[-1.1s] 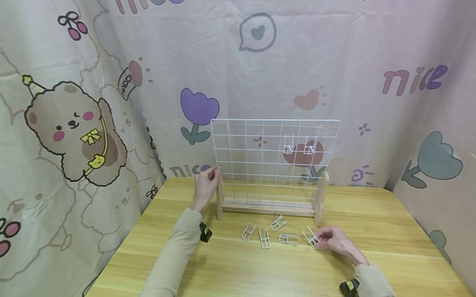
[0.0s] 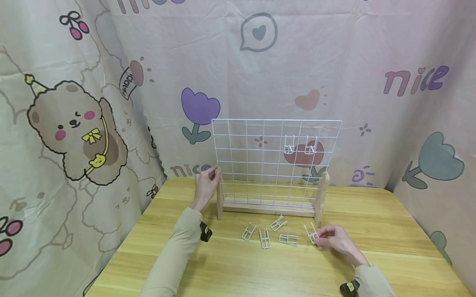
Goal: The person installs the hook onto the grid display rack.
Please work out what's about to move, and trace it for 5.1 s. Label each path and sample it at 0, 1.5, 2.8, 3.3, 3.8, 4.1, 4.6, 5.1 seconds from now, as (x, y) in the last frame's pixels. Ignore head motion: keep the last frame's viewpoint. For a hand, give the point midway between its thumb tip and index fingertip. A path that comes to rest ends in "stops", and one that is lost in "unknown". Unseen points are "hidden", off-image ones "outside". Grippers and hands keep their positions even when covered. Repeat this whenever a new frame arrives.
white wire hook: (312, 233) (310, 218) (296, 207) (289, 198) (282, 186) (280, 178) (275, 166) (273, 153)
right hand: (313, 244) (311, 225) (296, 213) (289, 205) (282, 195) (279, 187) (273, 174) (272, 160)

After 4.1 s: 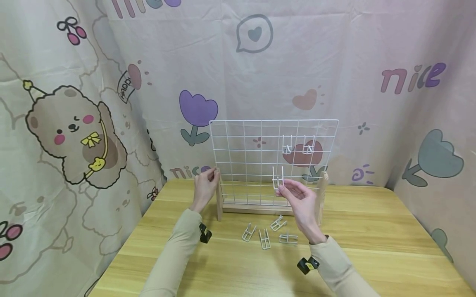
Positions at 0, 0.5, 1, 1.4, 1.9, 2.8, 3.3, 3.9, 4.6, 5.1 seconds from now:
white wire hook: (278, 178) (273, 166) (271, 153) (268, 147) (269, 142) (270, 141) (270, 146) stops
right hand: (277, 187) (271, 174) (269, 160) (267, 153) (267, 149) (267, 147) (269, 152) (269, 156) (269, 170) (273, 185)

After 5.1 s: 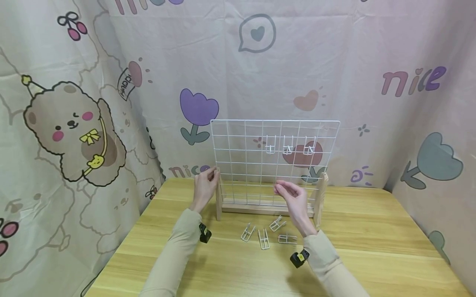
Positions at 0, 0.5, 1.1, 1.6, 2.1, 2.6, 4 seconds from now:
right hand: (273, 186) (278, 205) (284, 224) (284, 229) (281, 232) (283, 230) (290, 243)

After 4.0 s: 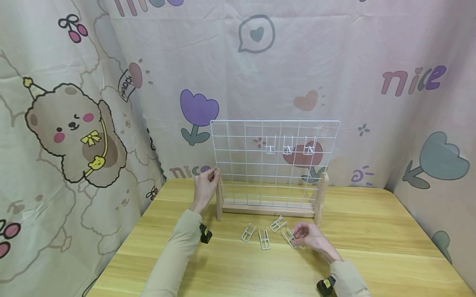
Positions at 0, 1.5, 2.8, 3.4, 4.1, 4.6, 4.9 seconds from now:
white wire hook: (290, 238) (290, 239) (289, 240) (288, 237) (286, 228) (281, 221) (280, 220)
right hand: (290, 243) (289, 245) (289, 248) (288, 244) (285, 235) (281, 227) (279, 224)

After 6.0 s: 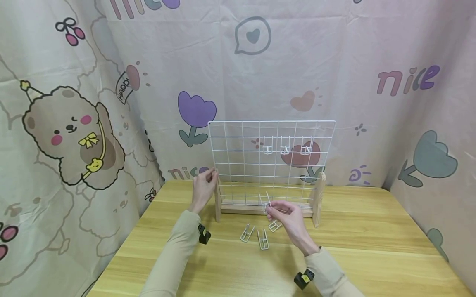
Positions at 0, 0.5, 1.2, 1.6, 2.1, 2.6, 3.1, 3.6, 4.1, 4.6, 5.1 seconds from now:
white wire hook: (266, 203) (261, 193) (253, 174) (247, 163) (240, 149) (237, 143) (236, 142) (236, 145) stops
right hand: (263, 210) (259, 200) (250, 180) (243, 169) (235, 156) (233, 147) (232, 146) (232, 149) (232, 151) (234, 154) (237, 159)

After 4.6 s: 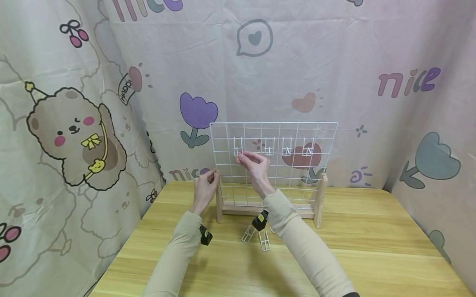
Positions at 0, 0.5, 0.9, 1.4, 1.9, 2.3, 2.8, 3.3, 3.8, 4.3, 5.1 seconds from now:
white wire hook: (276, 226) (276, 226) (276, 226) (276, 226) (276, 226) (276, 226) (276, 226) (276, 226) (277, 228) (282, 234) (286, 239)
right hand: (235, 155) (238, 160) (244, 170) (260, 192) (275, 206) (273, 215) (272, 219) (273, 220) (275, 220) (282, 226) (286, 237)

